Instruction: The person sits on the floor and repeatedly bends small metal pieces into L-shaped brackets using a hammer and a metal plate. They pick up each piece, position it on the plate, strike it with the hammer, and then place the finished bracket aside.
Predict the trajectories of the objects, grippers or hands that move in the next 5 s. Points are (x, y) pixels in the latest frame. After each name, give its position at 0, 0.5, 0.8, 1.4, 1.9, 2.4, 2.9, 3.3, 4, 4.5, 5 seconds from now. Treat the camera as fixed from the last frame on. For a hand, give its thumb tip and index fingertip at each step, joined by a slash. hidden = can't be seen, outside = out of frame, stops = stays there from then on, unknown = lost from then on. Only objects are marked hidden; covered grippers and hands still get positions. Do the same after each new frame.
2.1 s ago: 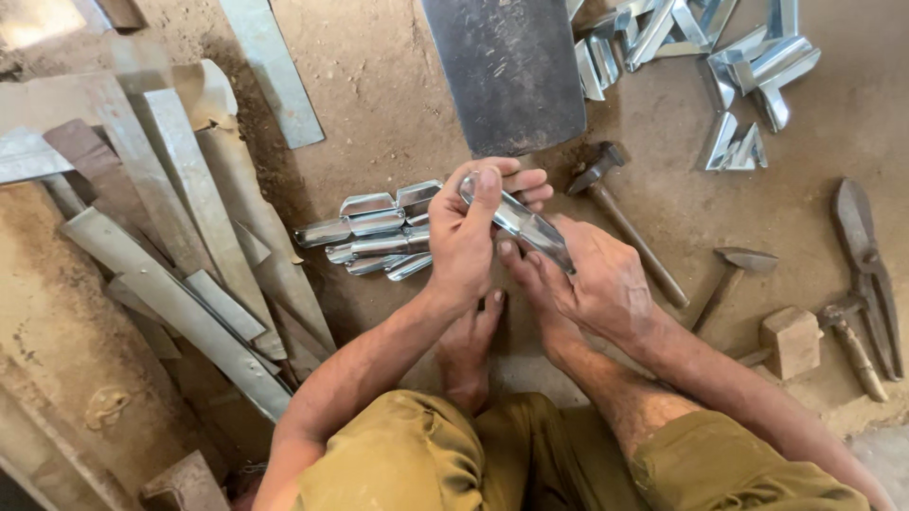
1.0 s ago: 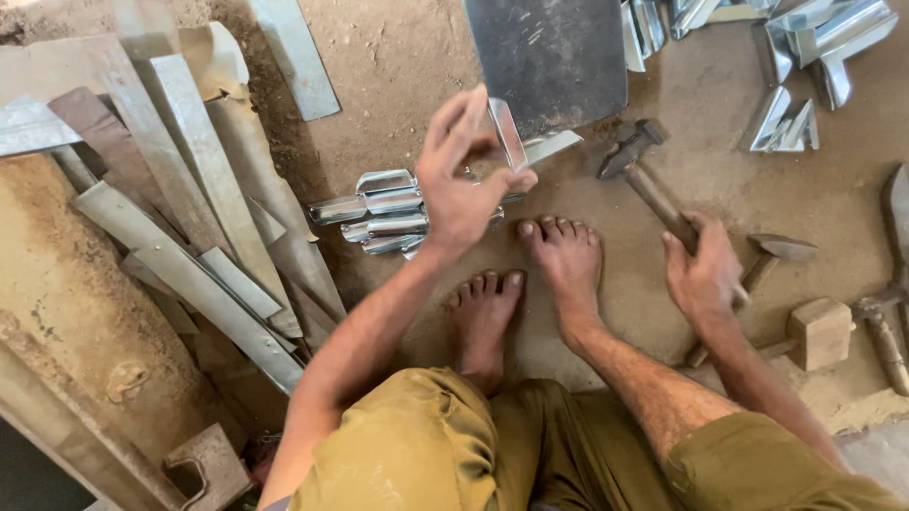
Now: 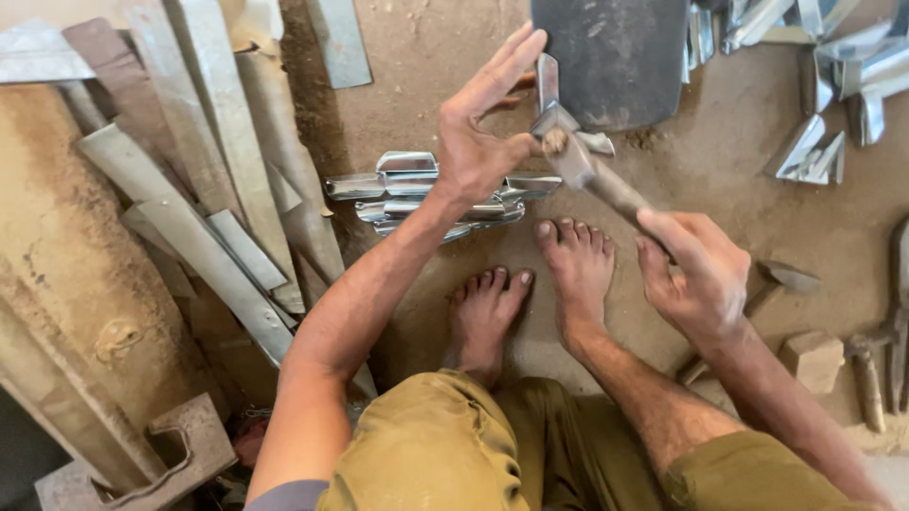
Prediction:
wooden-handled hammer: (608, 187) (612, 197) (606, 193) (749, 166) (764, 163) (786, 143) (697, 54) (716, 89) (738, 161) (708, 104) (721, 113)
shiny sheet-metal bracket: (550, 102) (552, 101) (550, 103) (591, 14) (590, 118) (591, 49) (604, 49) (586, 52) (580, 72) (568, 51) (567, 67)
left hand: (575, 139)/(550, 7) (554, 137)/outside (576, 128)/outside (629, 61)/outside (640, 163)/(643, 28) (595, 153)/outside (590, 158)/outside (594, 169)/outside (642, 77)/outside (628, 131)/outside (609, 153)/outside
right hand: (644, 238)/(659, 210) (645, 234)/(658, 207) (645, 239)/(656, 212) (716, 239)/(777, 200) (786, 278)/(839, 212) (799, 250)/(855, 183) (723, 155)/(762, 101) (724, 192)/(764, 144) (740, 204)/(776, 185) (740, 146)/(751, 134) (713, 181)/(759, 141)

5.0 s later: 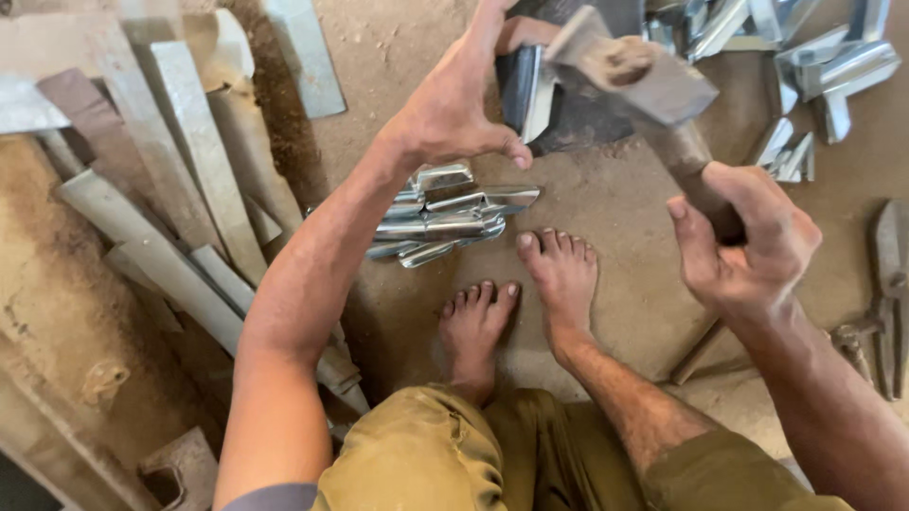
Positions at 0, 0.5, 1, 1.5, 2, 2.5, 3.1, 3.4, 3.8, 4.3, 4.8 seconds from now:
wooden-handled hammer: (670, 135) (643, 78) (655, 137) (589, 217) (574, 179) (625, 210) (622, 193) (667, 229) stops
shiny sheet-metal bracket: (534, 88) (549, 70) (504, 145) (501, 124) (508, 119) (499, 133) (500, 122) (604, 107) (723, 155) stops
shiny sheet-metal bracket: (433, 179) (433, 179) (433, 179) (433, 179) (433, 179) (433, 179) (433, 179) (433, 179) (446, 176) (509, 209) (531, 216)
left hand: (567, 178)/outside (561, 175)/outside (560, 208)/(521, 128) (545, 149)/(499, 54) (536, 146)/(486, 35) (539, 141)/(518, 45) (505, 138)/(443, 37) (530, 155)/(519, 62) (440, 192)/(436, 170) (522, 201)/(525, 190) (504, 172)/(524, 164)
right hand: (671, 197)/(707, 160) (673, 189)/(690, 127) (679, 229)/(714, 179) (646, 286)/(653, 255) (635, 249)/(633, 210) (657, 271)/(668, 244) (656, 247)/(663, 215) (678, 270)/(694, 254) (641, 270)/(644, 249) (548, 257)/(562, 218) (548, 255)/(570, 225)

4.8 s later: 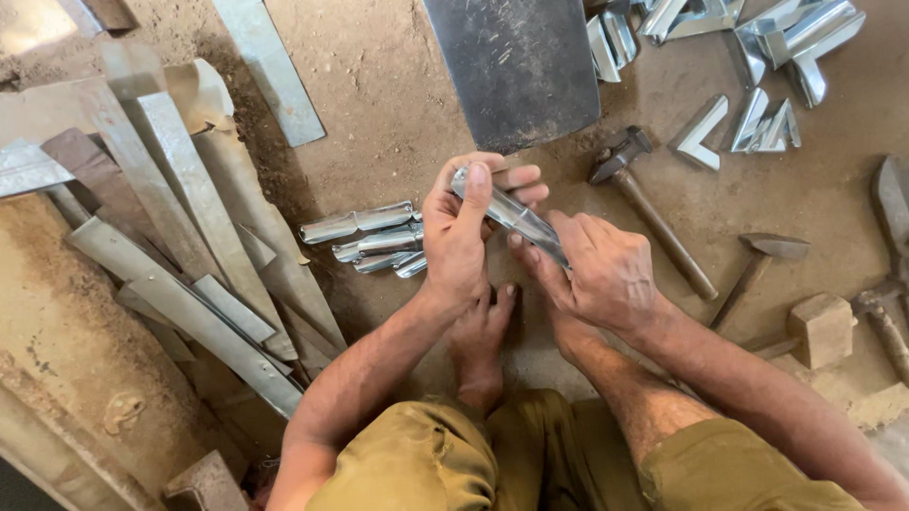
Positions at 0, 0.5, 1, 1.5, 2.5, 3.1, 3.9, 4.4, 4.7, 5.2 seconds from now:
wooden-handled hammer: (643, 207) (643, 207) (643, 207) (643, 207) (559, 184) (561, 188) (566, 189) (638, 173) (684, 133) (659, 169)
shiny sheet-metal bracket: (511, 214) (514, 216) (543, 247) (556, 255) (464, 120) (464, 121) (468, 120) (450, 132) (486, 23) (523, 176)
left hand: (477, 175)/(497, 165) (506, 180)/(523, 176) (574, 253)/(554, 198) (551, 292)/(553, 206) (521, 156)/(462, 40) (508, 153)/(462, 49) (515, 156)/(461, 46) (506, 153)/(450, 29) (547, 92)/outside (541, 220)/(525, 131)
right hand: (532, 249)/(549, 218) (531, 254)/(546, 225) (543, 271)/(539, 257) (573, 280)/(549, 264) (596, 245)/(607, 209) (602, 239)/(609, 206) (609, 235)/(615, 201) (654, 233)/(684, 185) (686, 224)/(727, 172) (723, 275)/(743, 202)

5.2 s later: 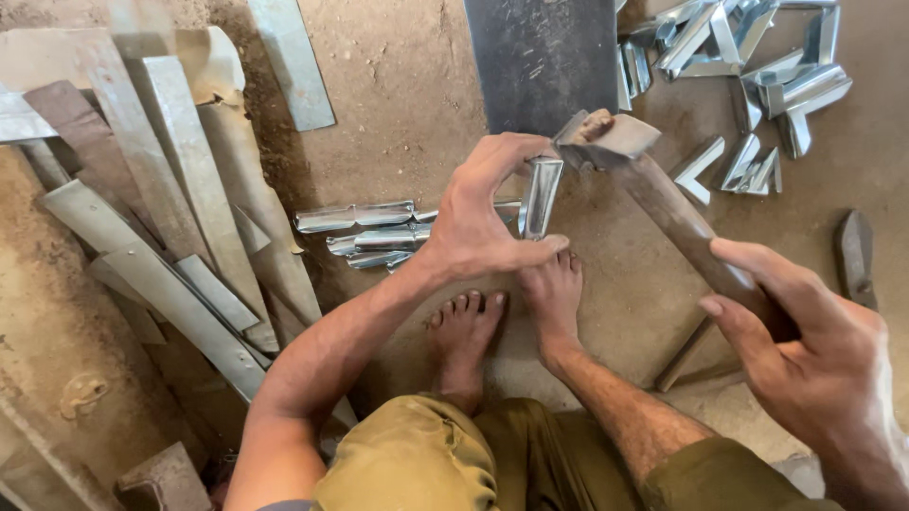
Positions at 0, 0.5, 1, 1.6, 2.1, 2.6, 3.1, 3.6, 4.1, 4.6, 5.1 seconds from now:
wooden-handled hammer: (665, 206) (675, 166) (624, 139) (634, 189) (681, 226) (613, 173) (602, 125) (680, 149) (572, 234) (568, 211) (630, 211)
shiny sheet-metal bracket: (538, 196) (535, 104) (525, 113) (529, 111) (547, 93) (521, 116) (530, 115) (469, 159) (495, 150) (490, 133) (498, 161)
left hand: (549, 241)/(545, 153) (542, 210)/(537, 10) (544, 202)/outside (528, 195)/outside (590, 179)/outside (559, 203)/outside (555, 200)/outside (542, 204)/(503, 136) (523, 174)/(499, 91) (546, 163)/(521, 64) (530, 199)/(527, 141)
right hand: (712, 311)/(739, 246) (702, 272)/(736, 219) (640, 207)/(663, 158) (656, 234)/(675, 214) (683, 251)/(721, 238) (629, 230)/(653, 198) (644, 221)/(667, 164) (687, 235)/(719, 188) (631, 301)/(635, 266) (620, 263)/(617, 226) (652, 280)/(669, 247)

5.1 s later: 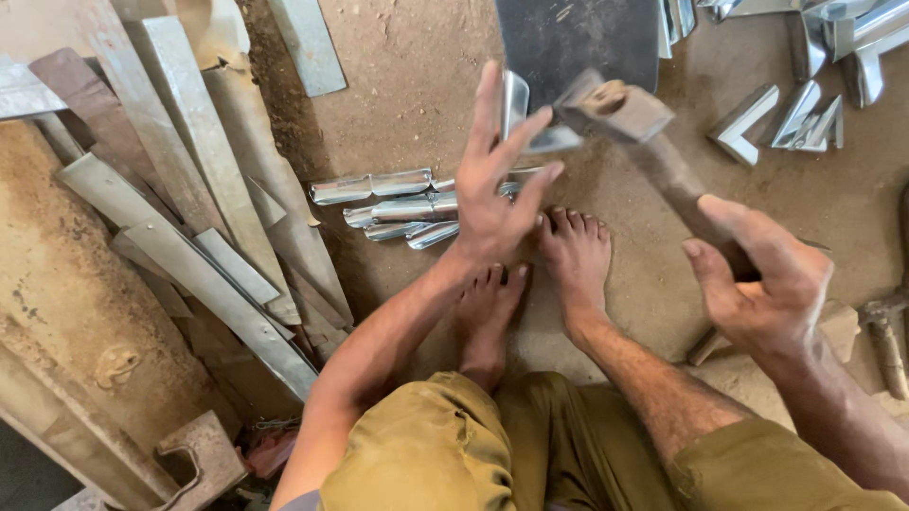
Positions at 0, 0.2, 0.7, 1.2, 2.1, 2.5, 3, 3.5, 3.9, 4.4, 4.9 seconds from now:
wooden-handled hammer: (668, 170) (600, 214) (659, 195) (587, 180) (700, 207) (700, 207) (700, 207) (700, 207) (700, 207) (700, 207) (688, 216)
shiny sheet-metal bracket: (521, 121) (523, 123) (518, 122) (514, 97) (650, 94) (602, 122) (734, 31) (774, 34) stops
shiny sheet-metal bracket: (413, 210) (413, 210) (413, 210) (413, 210) (413, 210) (507, 176) (456, 190) (500, 211) (531, 189) (581, 221) (530, 99)
left hand: (556, 159)/(553, 91) (567, 140)/(548, 43) (572, 137)/(538, 25) (566, 112)/outside (448, 242)/(455, 164) (492, 193)/(494, 156) (443, 199)/(430, 152) (448, 175)/(461, 143) (516, 143)/(522, 130) (565, 255)/(583, 160) (566, 127)/outside
right hand: (690, 247)/(711, 210) (669, 276)/(680, 245) (692, 263)/(714, 221) (645, 233)/(641, 191) (645, 243)/(651, 221) (598, 173)/(619, 128) (726, 75)/(795, 21) (517, 211)/(518, 157) (529, 196)/(541, 174) (582, 231)/(565, 243) (691, 258)/(711, 246)

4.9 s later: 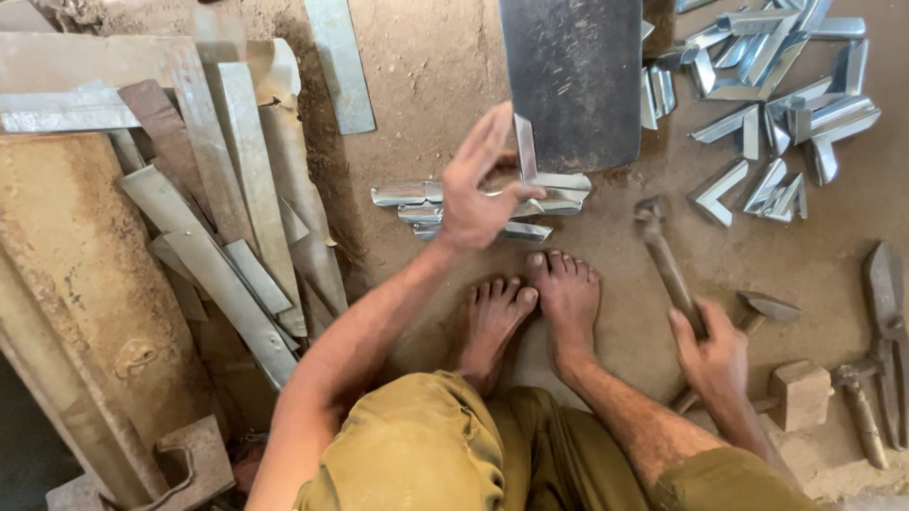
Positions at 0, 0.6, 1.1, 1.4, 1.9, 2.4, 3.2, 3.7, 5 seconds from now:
wooden-handled hammer: (668, 270) (595, 222) (587, 215) (653, 221) (710, 202) (693, 190) (652, 129) (667, 136) (682, 196)
shiny sheet-metal bracket: (530, 163) (508, 156) (509, 150) (499, 158) (561, 83) (537, 183) (537, 109) (545, 95) (571, 80)
left hand: (560, 185)/(520, 84) (552, 179)/(530, 67) (545, 176)/(529, 68) (552, 176)/(515, 72) (604, 152)/(619, 12) (565, 226)/(565, 124) (577, 200)/outside (573, 212)/outside (583, 194)/outside
right hand: (672, 310)/(690, 300) (616, 270)/(630, 233) (614, 269)/(628, 235) (651, 270)/(683, 226) (717, 282)/(751, 232) (732, 280)/(754, 222) (674, 192)/(686, 156) (683, 211)/(694, 179) (687, 216)/(715, 207)

